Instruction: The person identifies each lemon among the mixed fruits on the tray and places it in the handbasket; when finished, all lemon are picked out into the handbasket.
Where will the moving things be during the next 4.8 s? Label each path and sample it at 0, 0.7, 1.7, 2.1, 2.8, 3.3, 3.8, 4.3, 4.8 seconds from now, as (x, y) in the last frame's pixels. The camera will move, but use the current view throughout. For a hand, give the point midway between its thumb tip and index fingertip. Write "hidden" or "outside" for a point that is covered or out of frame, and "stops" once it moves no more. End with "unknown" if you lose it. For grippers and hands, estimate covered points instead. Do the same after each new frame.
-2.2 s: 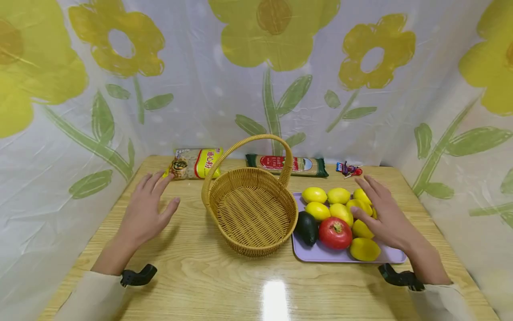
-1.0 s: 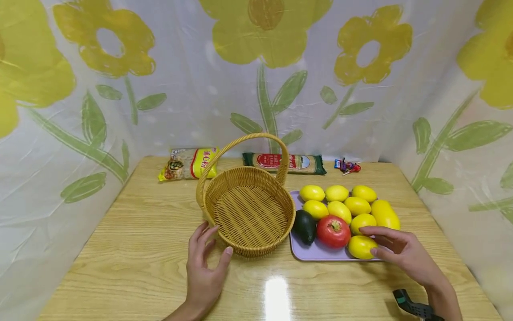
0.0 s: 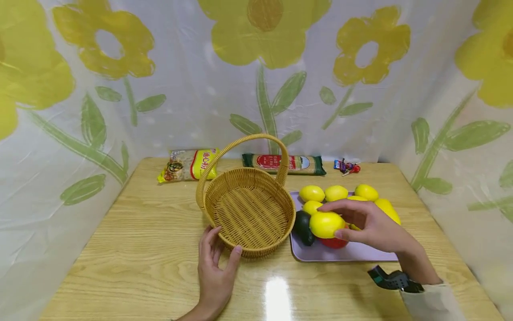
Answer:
yellow lemon: (327, 225) (238, 226) stops
yellow lemon: (366, 193) (366, 193) (365, 193) (368, 181) (273, 225) (264, 219) stops
yellow lemon: (337, 193) (337, 193) (337, 193) (337, 193) (337, 193) (337, 193) (337, 193) (335, 195) (327, 186)
right hand: (321, 221) (261, 216) (358, 190) (361, 177) (266, 224) (297, 196) (333, 183) (328, 191) (322, 184)

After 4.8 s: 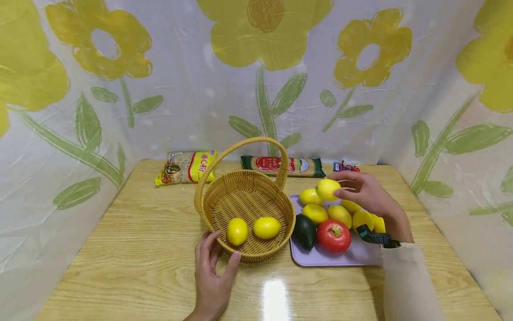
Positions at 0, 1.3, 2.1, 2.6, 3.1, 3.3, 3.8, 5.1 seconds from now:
yellow lemon: (328, 189) (222, 227) stops
yellow lemon: (351, 206) (351, 206) (352, 204) (341, 193) (280, 225) (270, 235) (241, 243) (241, 243)
right hand: (322, 187) (344, 185) (343, 199) (335, 189) (273, 219) (263, 228) (279, 231) (353, 218)

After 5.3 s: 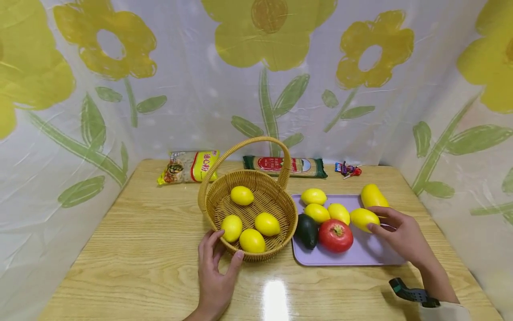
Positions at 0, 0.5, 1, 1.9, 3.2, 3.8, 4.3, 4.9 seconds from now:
yellow lemon: (365, 220) (309, 220) (256, 240) (233, 233) stops
yellow lemon: (339, 213) (339, 213) (339, 213) (339, 213) (310, 213) (273, 232) (265, 236) (258, 242)
right hand: (357, 216) (305, 216) (250, 236) (337, 206) (305, 208) (263, 228) (256, 232) (296, 187)

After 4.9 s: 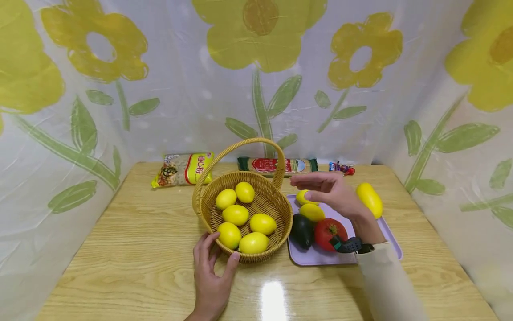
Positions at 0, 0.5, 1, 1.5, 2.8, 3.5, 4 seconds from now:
yellow lemon: (306, 197) (306, 197) (308, 197) (314, 193) (259, 223) stops
yellow lemon: (312, 212) (312, 212) (312, 212) (312, 212) (312, 212) (309, 211) (292, 211)
right hand: (290, 187) (306, 184) (306, 194) (311, 191) (308, 205) (306, 206) (285, 207)

